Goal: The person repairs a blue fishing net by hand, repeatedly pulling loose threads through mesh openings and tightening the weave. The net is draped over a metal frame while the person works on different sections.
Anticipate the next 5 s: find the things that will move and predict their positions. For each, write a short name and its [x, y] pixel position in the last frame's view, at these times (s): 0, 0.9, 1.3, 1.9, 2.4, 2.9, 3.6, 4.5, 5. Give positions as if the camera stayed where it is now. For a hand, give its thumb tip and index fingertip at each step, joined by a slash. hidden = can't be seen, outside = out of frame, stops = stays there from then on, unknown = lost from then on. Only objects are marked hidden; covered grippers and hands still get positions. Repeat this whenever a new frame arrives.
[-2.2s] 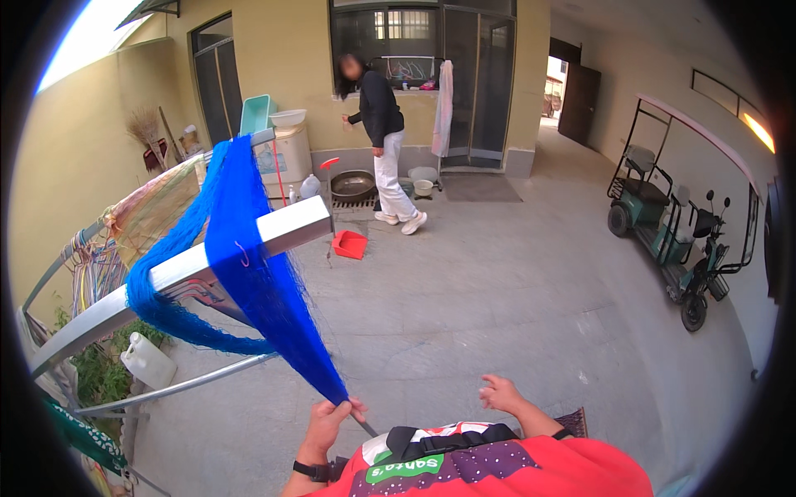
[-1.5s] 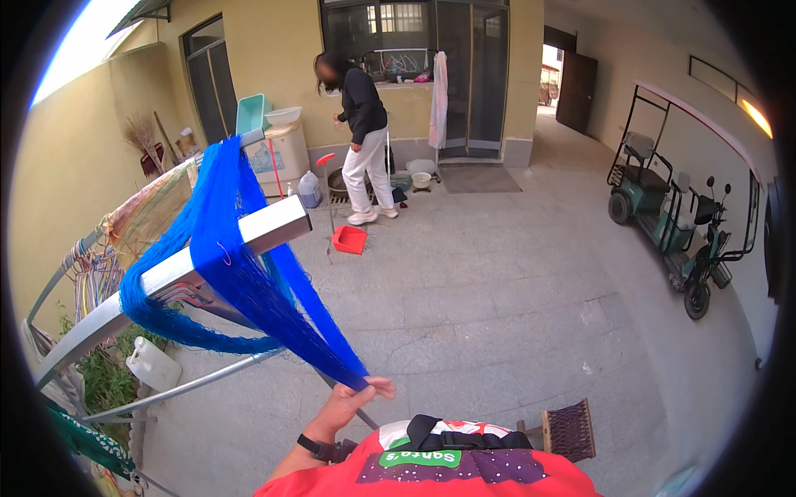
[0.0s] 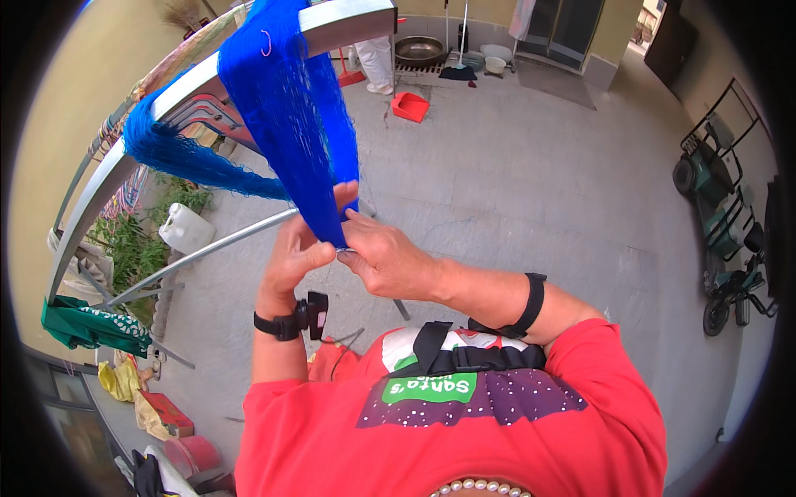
dark blue fishing net: [289, 124] [270, 147] [265, 146] [257, 151] [258, 153] [258, 153] [265, 152] [256, 154] [255, 154]
left hand: [330, 249]/[346, 197] [358, 294]/[378, 306] [384, 286]/[395, 289] [393, 275]/[399, 278] [396, 272]/[401, 273] [400, 276]/[404, 278] [405, 275]/[408, 280] [398, 278]/[403, 277] [397, 278]/[402, 277]
right hand: [347, 255]/[330, 241] [353, 175]/[358, 180] [322, 133]/[326, 138] [367, 134]/[365, 143] [385, 129]/[383, 142] [401, 121]/[396, 137] [345, 127]/[347, 132] [384, 118]/[385, 132] [395, 116]/[396, 132]

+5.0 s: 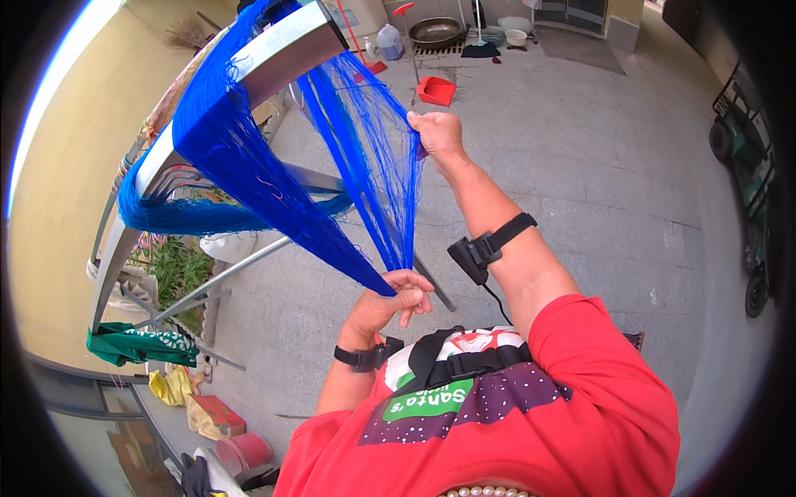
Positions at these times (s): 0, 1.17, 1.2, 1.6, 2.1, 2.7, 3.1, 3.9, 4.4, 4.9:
dark blue fishing net: [264, 180] [263, 178] [263, 178] [268, 174] [266, 178] [265, 182] [270, 177] [310, 155] [300, 150] [310, 130]
left hand: [423, 292]/[429, 288] [430, 293]/[436, 292] [431, 293]/[436, 293] [422, 284]/[430, 285] [424, 288]/[432, 287] [407, 314]/[424, 312] [428, 301]/[438, 297] [411, 285]/[436, 295] [421, 275]/[442, 284] [430, 272]/[449, 277]
right hand: [408, 114]/[411, 132] [374, 213]/[381, 220] [374, 213]/[380, 219] [415, 195]/[419, 207] [436, 187]/[437, 203] [442, 194]/[442, 212] [424, 202]/[425, 208] [435, 223]/[442, 217] [267, 133]/[282, 124] [329, 155]/[327, 151]

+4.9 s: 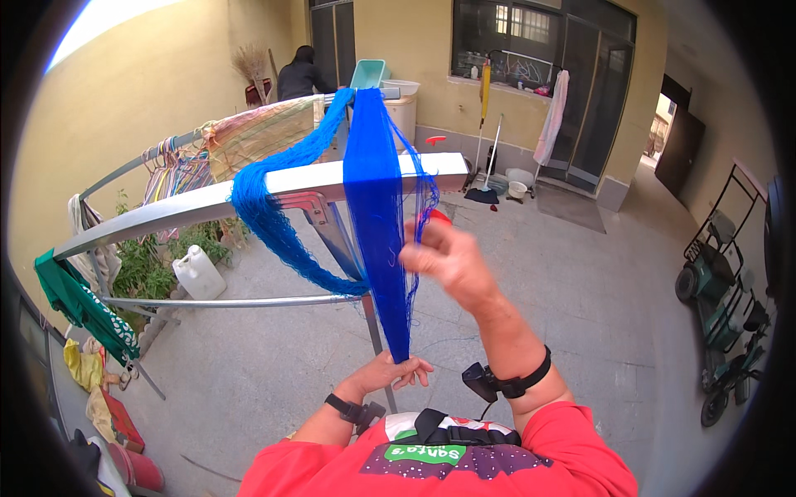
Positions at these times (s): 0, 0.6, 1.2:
right hand: [411, 245]/[404, 242] [434, 222]/[422, 230] [480, 212]/[462, 219]

